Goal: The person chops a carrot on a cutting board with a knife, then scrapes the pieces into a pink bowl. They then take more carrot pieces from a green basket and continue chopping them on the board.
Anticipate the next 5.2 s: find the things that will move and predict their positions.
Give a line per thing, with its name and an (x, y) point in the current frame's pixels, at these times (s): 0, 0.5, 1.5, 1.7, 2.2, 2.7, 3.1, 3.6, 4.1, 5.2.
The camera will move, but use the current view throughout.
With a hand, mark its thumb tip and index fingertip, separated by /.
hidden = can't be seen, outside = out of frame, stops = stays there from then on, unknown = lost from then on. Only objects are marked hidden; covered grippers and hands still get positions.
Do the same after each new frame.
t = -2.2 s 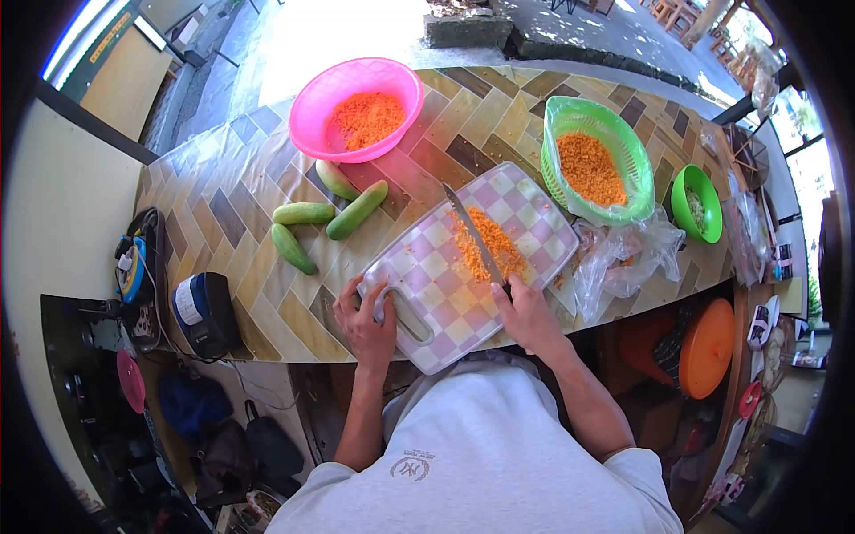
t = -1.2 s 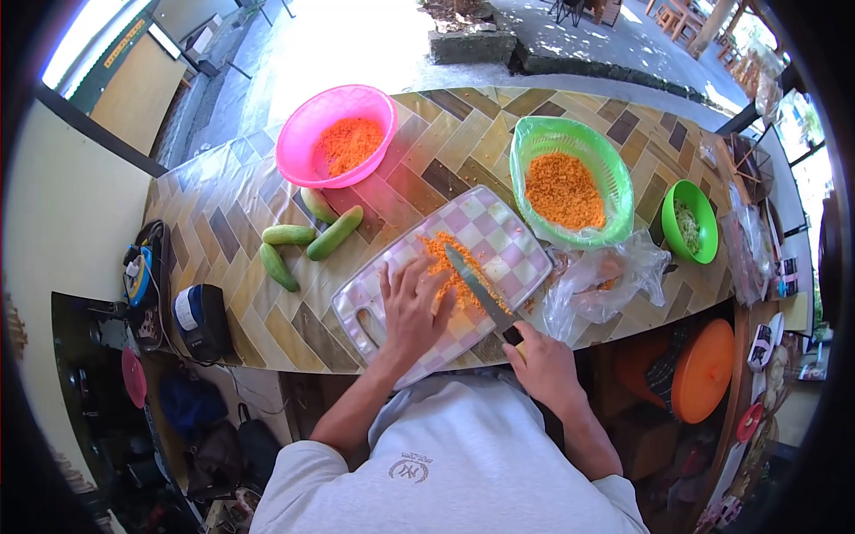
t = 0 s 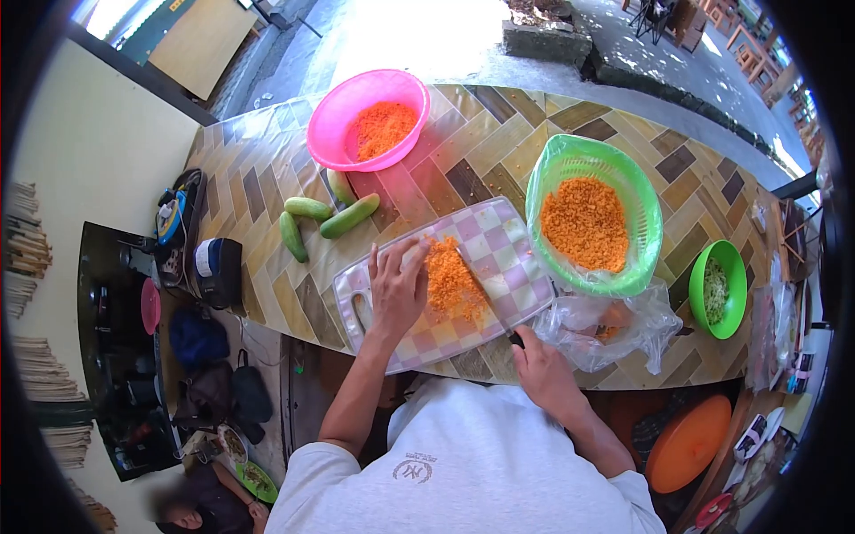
pink and white checkered cutting board: (444, 284) (444, 284) (444, 284) (444, 284) (444, 284) (440, 286) (435, 290) (405, 296) (320, 254) (271, 89)
kitchen knife with wooden handle: (498, 315) (491, 301) (500, 297) (498, 297) (497, 296) (497, 293) (501, 294) (488, 291) (493, 261) (473, 255)
pile of finely chopped carrot: (452, 280) (456, 287) (455, 289) (455, 286) (450, 285) (451, 284) (448, 284) (410, 283) (309, 241) (305, 91)
left hand: (425, 267)/(427, 243) (449, 294)/(445, 260) (451, 300)/(451, 286) (460, 305)/(459, 291) (397, 293)/(384, 272) (358, 325)/(331, 302) (336, 307)/(350, 320) (308, 339)/(317, 361) (216, 336)/(230, 360) (202, 65)/(201, 92)
right hand: (518, 348)/(521, 331) (514, 328)/(516, 311) (521, 323)/(521, 309) (519, 322)/(519, 309) (519, 322)/(518, 309) (518, 322)/(518, 307) (520, 322)/(516, 311) (512, 326)/(505, 311) (512, 304)/(505, 289) (490, 292)/(484, 280)

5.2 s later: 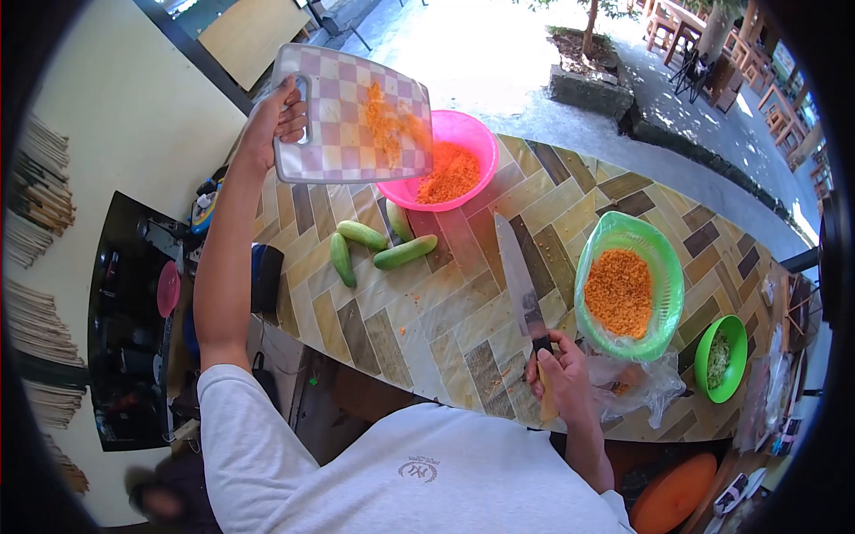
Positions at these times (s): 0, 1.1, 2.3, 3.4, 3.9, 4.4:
pink and white checkered cutting board: (355, 115) (376, 122) (388, 129) (300, 188) (307, 206) (321, 318)
kitchen knife with wooden handle: (529, 315) (373, 155) (387, 175) (444, 187) (434, 216) (545, 328)
pile of finely chopped carrot: (393, 127) (450, 168) hidden hidden hidden hidden
left hand: (291, 72)/(286, 101) (312, 73)/(306, 106) (306, 73)/(298, 106) (217, 113)/(212, 147) (231, 128)/(230, 163) (207, 315)/(217, 340)
right hand: (540, 349)/(534, 337) (373, 194)/(386, 176) (394, 209)/(405, 195) (428, 216)/(438, 204) (425, 243)/(436, 231) (514, 364)/(533, 345)

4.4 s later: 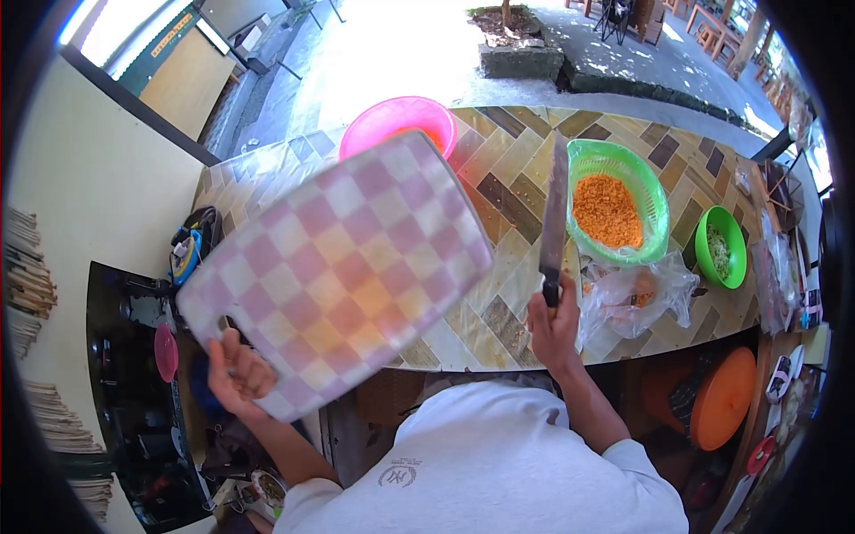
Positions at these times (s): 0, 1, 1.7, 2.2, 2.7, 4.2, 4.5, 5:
pink and white checkered cutting board: (339, 271) (473, 297) (480, 292) stops
kitchen knife with wooden handle: (550, 254) (524, 277) (525, 269) stops
handful of coarse carrot pieces: hidden hidden hidden hidden hidden (605, 220) (587, 209) (470, 278)
left hand: (212, 336)/(228, 360) (382, 309)/(384, 318) (345, 310)/(338, 300) (378, 297)/(371, 291) (367, 297)/(368, 291) (364, 298)/(371, 295) stops
right hand: (534, 295)/(545, 275) (538, 315)/(538, 284) (540, 311)/(541, 273) (604, 251)/(607, 232) (599, 242)/(616, 216) (599, 214)/(613, 219) (572, 209)/(589, 220) (460, 283)/(467, 280)

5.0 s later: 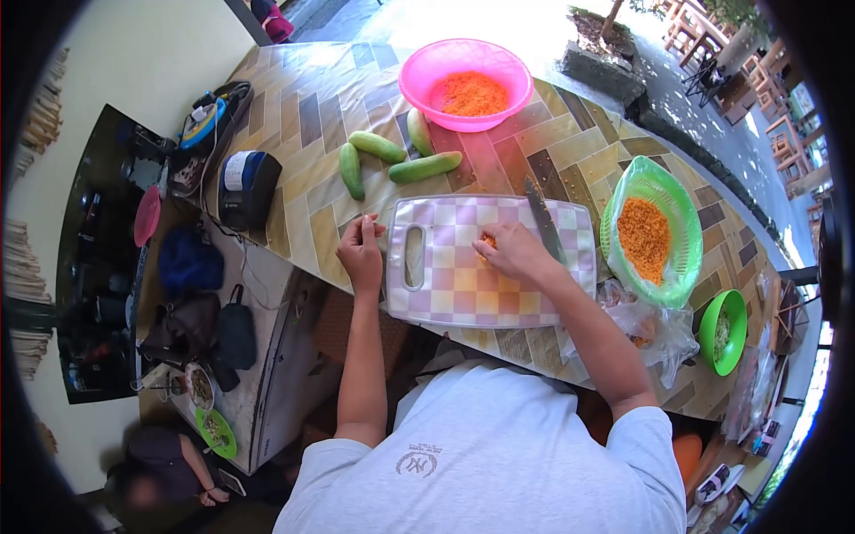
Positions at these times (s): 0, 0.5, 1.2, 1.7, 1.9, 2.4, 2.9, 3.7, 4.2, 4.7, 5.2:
kitchen knife with wooden handle: (553, 246) (553, 246) (553, 246) (553, 246) (553, 246) (553, 246) (562, 254) (532, 281) (525, 281) stops
handful of coarse carrot pieces: (488, 243) (497, 262) stops
left hand: (366, 217)/(375, 217) (367, 218)/(377, 217) (369, 220)/(379, 218) (374, 220)/(381, 219) (374, 221)/(382, 220) (375, 219)/(383, 220) (393, 219)/(394, 214) (406, 225)/(401, 209) stops
right hand: (478, 242)/(485, 243) (502, 249)/(495, 240) (631, 219)/(625, 212) (657, 243)/(654, 227) (668, 244)/(663, 213) (632, 247)/(640, 240) (561, 273)/(571, 248) (530, 322)/(540, 315) (524, 319)/(534, 313) (524, 317)/(538, 303) (518, 321)/(533, 326)

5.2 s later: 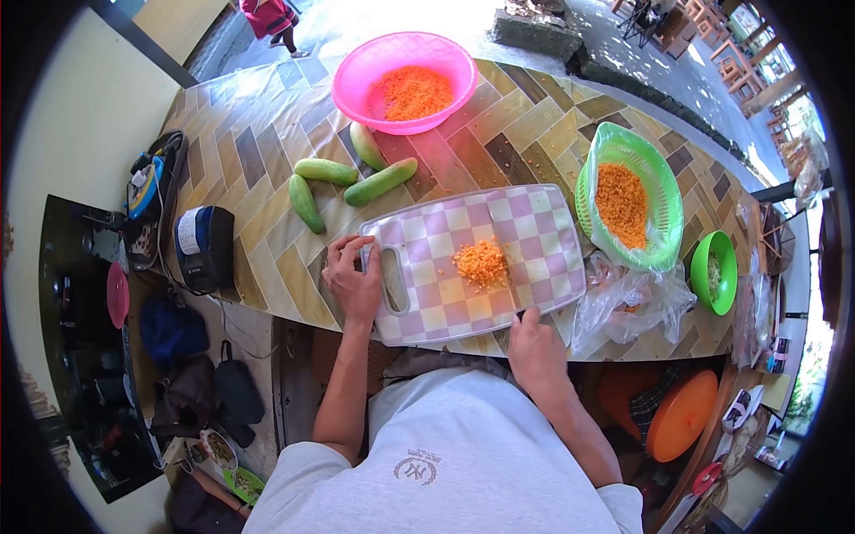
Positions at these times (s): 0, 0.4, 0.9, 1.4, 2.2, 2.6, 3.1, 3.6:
kitchen knife with wooden handle: (510, 284) (511, 281) (507, 283) (503, 275) (500, 274) stops
right hand: (514, 321)/(529, 321) (510, 317)/(525, 319) (507, 317)/(522, 320) (502, 310)/(517, 314) (500, 308)/(513, 313) stops

